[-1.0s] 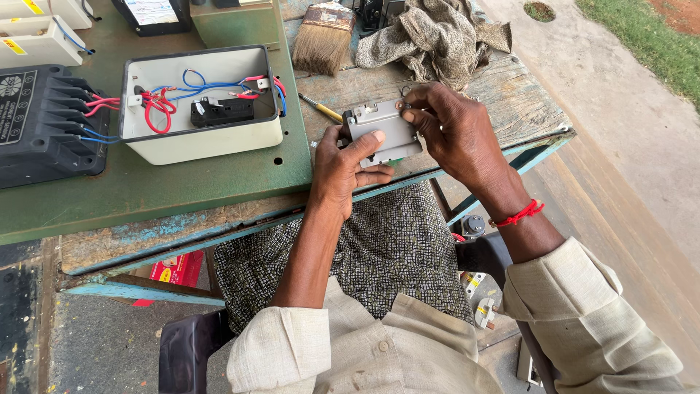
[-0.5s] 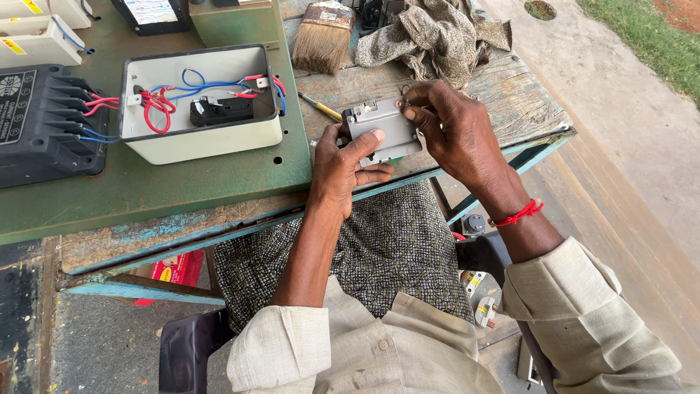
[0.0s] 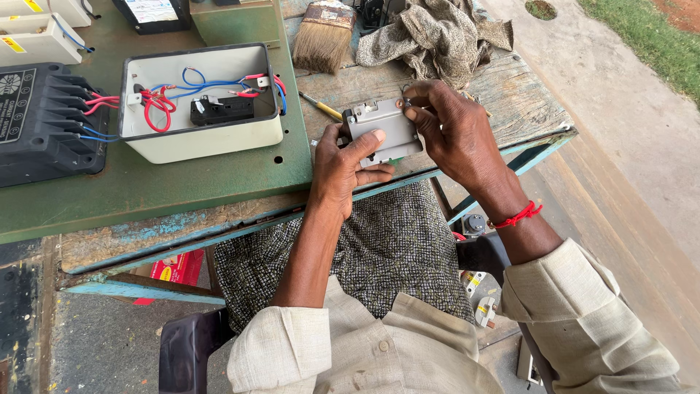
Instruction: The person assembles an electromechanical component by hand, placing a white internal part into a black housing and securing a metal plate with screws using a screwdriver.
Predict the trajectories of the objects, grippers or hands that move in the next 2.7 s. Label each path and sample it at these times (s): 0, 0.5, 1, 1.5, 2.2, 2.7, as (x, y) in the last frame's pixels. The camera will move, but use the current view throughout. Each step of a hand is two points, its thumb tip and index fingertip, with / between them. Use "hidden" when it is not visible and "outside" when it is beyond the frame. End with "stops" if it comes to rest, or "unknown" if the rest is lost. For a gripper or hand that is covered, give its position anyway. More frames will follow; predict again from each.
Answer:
left hand: (376, 136)/(365, 129) (374, 134)/(364, 128) (375, 136)/(365, 130) (376, 136)/(366, 130) (365, 129)/(354, 120) (370, 127)/(357, 117)
right hand: (407, 111)/(412, 101) (408, 112)/(411, 100) (409, 111)/(414, 101) (409, 111)/(416, 103) (489, 105)/(478, 102) (499, 114)/(486, 103)

